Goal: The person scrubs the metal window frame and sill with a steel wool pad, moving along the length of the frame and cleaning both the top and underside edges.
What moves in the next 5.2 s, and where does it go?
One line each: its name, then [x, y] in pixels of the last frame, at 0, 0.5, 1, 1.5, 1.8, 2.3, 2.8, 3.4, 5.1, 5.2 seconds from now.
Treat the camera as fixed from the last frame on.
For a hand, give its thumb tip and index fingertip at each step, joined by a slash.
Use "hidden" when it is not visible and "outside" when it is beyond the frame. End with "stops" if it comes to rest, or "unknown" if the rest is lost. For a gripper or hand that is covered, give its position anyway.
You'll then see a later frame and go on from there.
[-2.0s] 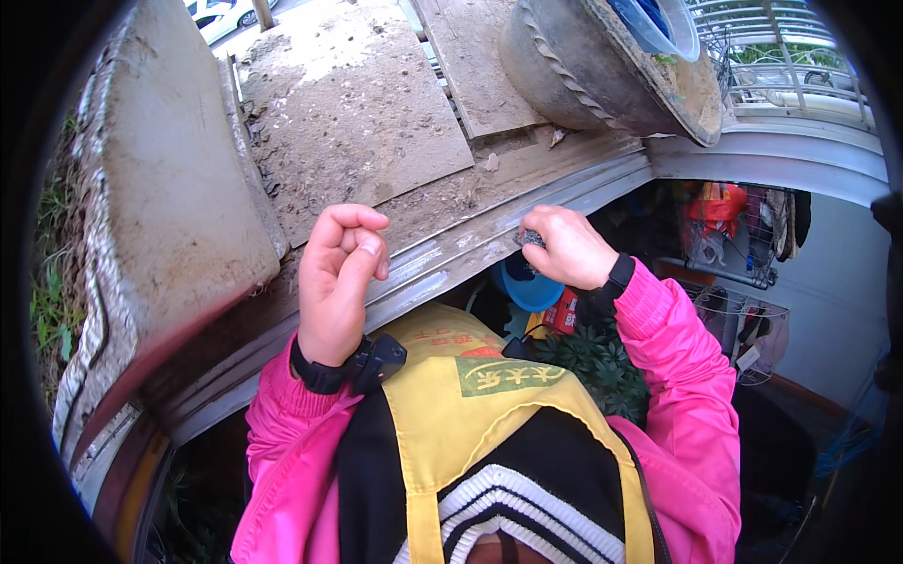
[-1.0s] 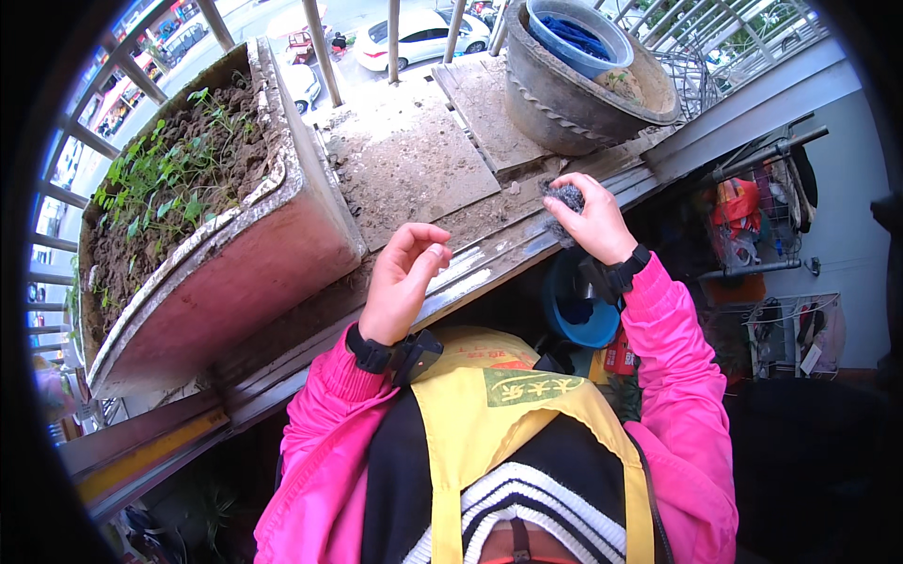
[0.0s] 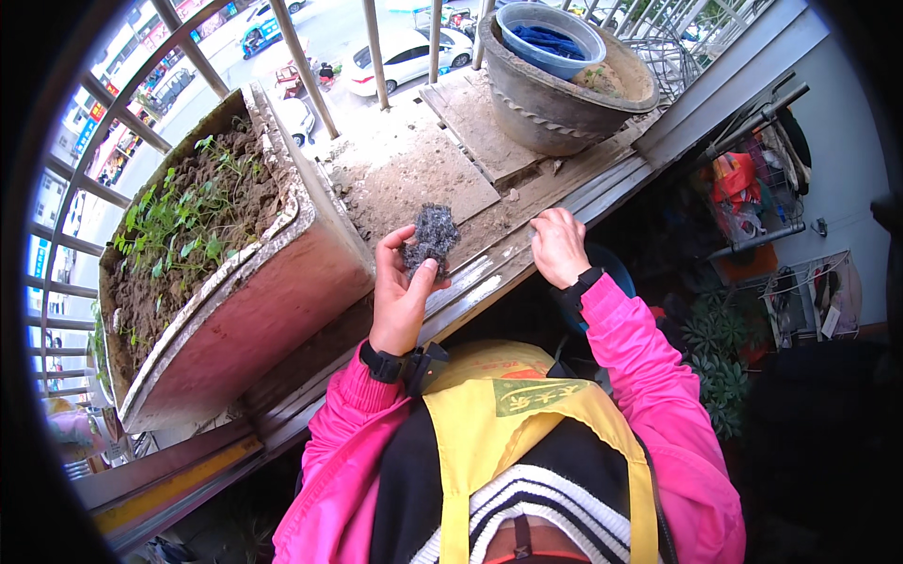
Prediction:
grey steel wool pad: [432, 237] [427, 243] [428, 245] [428, 248] [427, 249] [462, 216] [434, 220] [433, 233] [417, 259] [419, 258]
left hand: [433, 264]/[416, 229] [428, 268]/[411, 232] [425, 273]/[410, 237] [422, 275]/[409, 238] [424, 277]/[409, 240] [461, 242]/[443, 206] [440, 248]/[414, 215] [437, 259]/[411, 227] [419, 281]/[400, 248] [421, 281]/[401, 247]
right hand: [538, 235]/[533, 227] [505, 252]/[524, 238] [494, 253]/[514, 247] [506, 244]/[512, 244] [503, 244]/[510, 241] [596, 149]/[600, 147] [624, 83]/[626, 80] [622, 89]/[630, 82] [553, 227]/[552, 226] [545, 240]/[541, 240]

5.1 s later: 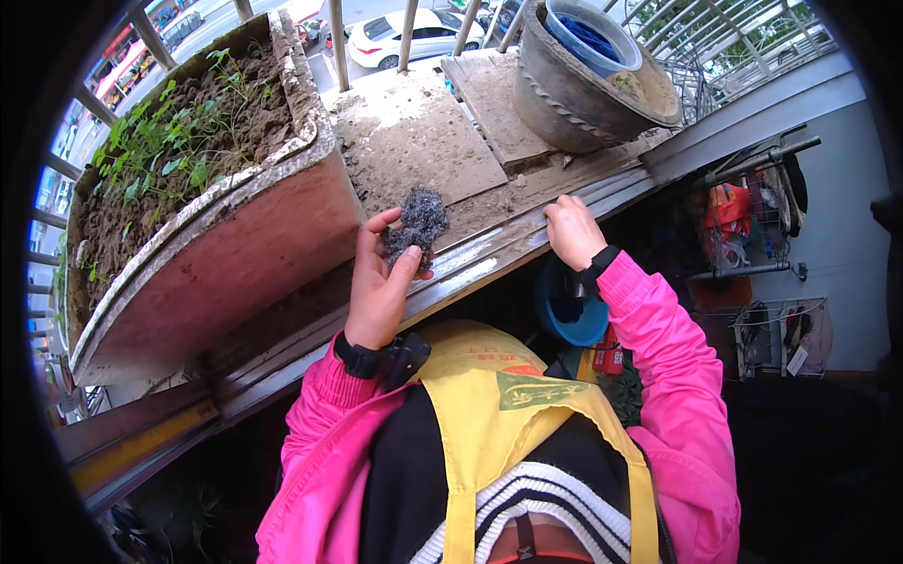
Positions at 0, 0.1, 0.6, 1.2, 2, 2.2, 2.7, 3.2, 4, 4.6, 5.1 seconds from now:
grey steel wool pad: [418, 227] [419, 225] [425, 221] [425, 221] [448, 205] [447, 200] [431, 198] [427, 196] [445, 219] [440, 230] [436, 224]
left hand: [416, 250]/[400, 212] [418, 251]/[402, 212] [424, 247]/[409, 207] [423, 248]/[408, 206] [446, 229]/[432, 191] [444, 226]/[429, 187] [429, 222]/[414, 184] [424, 221]/[409, 183] [443, 244]/[430, 204] [433, 256]/[423, 214] [433, 250]/[421, 209]
right hand: [552, 221]/[551, 220] [543, 232]/[539, 231] [508, 241]/[521, 243] [509, 238]/[513, 229] [592, 150]/[592, 144] [646, 97]/[646, 92] [650, 102]/[646, 96] [644, 97]/[643, 95] [541, 234]/[545, 232] [498, 263]/[531, 253] [527, 246]/[526, 242]

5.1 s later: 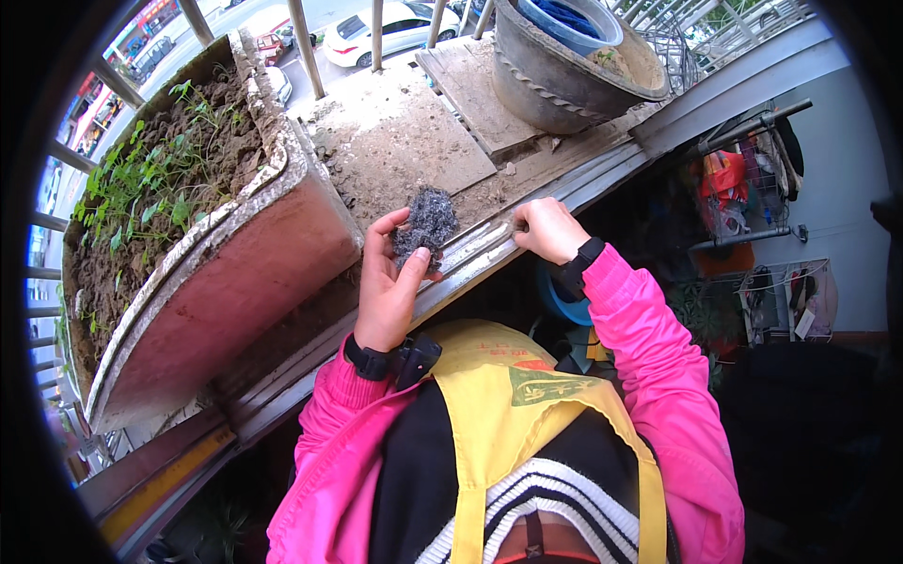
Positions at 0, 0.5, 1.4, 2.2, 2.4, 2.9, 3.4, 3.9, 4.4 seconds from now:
grey steel wool pad: [426, 226] [443, 213] [430, 191] [430, 207] [429, 217] [426, 225] [435, 225] [450, 215] [455, 191]
left hand: [427, 253]/[410, 212] [437, 237]/[423, 199] [431, 217]/[409, 182] [431, 233]/[410, 195] [426, 243]/[409, 204] [428, 255]/[410, 214] [433, 249]/[419, 212] [447, 239]/[431, 201] [455, 216]/[437, 181]
right hand: [522, 235]/[521, 230] [563, 183]/[565, 180] [636, 72]/[636, 67] [613, 128]/[617, 126] [531, 205]/[536, 199] [490, 231]/[517, 220] [493, 219]/[506, 209] [517, 205]/[525, 200] [640, 68]/[646, 68]

